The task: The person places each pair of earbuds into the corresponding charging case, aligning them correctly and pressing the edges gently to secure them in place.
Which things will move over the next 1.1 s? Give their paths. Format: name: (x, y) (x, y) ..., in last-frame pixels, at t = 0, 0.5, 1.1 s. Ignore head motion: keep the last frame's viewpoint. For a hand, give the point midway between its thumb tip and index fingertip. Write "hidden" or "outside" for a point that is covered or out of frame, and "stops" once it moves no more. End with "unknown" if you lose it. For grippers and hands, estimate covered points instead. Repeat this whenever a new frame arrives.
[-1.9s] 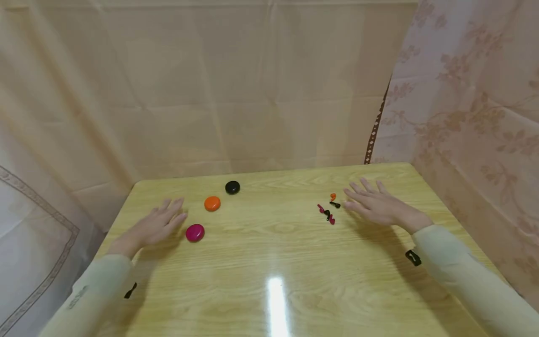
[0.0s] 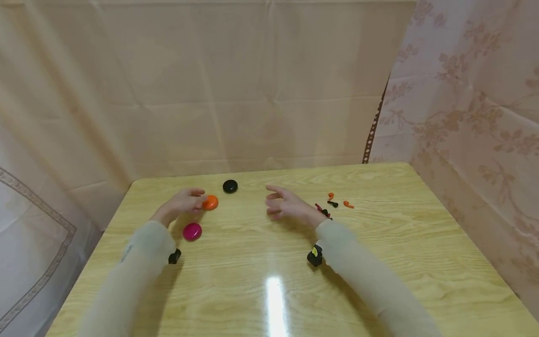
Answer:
orange charging case: (211, 202) (224, 203) (256, 203)
left hand: (207, 195) (223, 200) (254, 199)
right hand: (267, 193) (255, 202) (261, 203)

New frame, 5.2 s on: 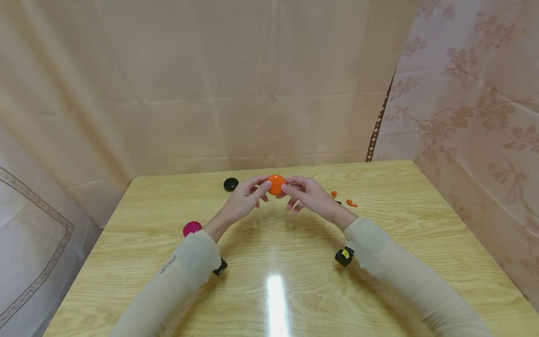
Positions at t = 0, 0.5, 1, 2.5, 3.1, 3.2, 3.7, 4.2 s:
left hand: (274, 181) (278, 186) (274, 181) (270, 181) (276, 194) (276, 195) stops
right hand: (281, 186) (280, 196) (278, 200) (282, 192) stops

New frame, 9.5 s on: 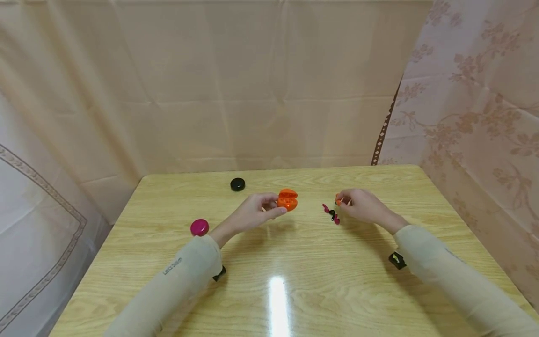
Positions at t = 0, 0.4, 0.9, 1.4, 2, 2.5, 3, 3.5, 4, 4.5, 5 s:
orange earbud: (339, 201) (331, 201) (317, 206) (308, 203) (299, 191) (297, 189) (296, 189) (295, 191) (295, 187) hidden hidden
left hand: (287, 209) (287, 210) (287, 209) (288, 205) (290, 204) stops
right hand: (338, 203) (330, 201) (317, 207) (307, 203) (298, 193) (297, 190) (297, 191) (295, 195) (296, 189) stops

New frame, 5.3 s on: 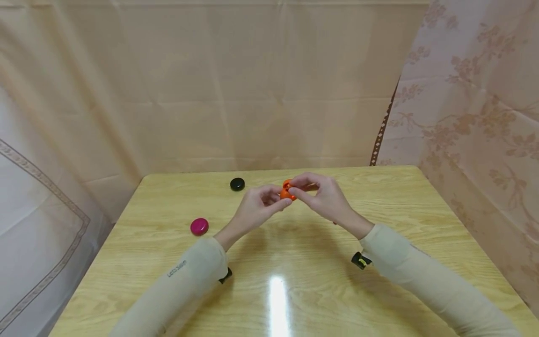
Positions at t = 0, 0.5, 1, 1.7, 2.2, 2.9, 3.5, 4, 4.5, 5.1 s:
left hand: (290, 200) (289, 202) (287, 198) (287, 196) (288, 204) (285, 204) stops
right hand: (291, 190) (290, 193) (289, 191) (295, 187) (297, 190) (325, 184) (338, 194) stops

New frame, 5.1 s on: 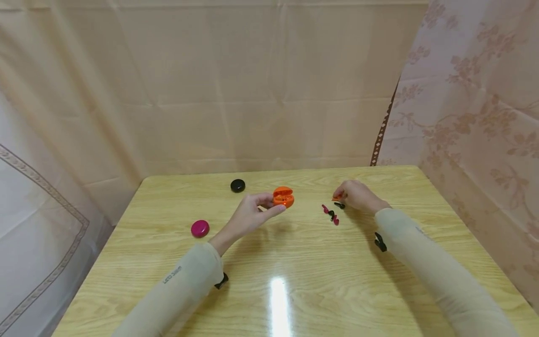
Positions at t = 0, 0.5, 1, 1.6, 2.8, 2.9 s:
orange earbud: (338, 198) (338, 196) (331, 192) (319, 193) (308, 196) (307, 195)
right hand: (338, 198) (338, 197) (332, 193) (321, 193) (310, 196) (309, 195)

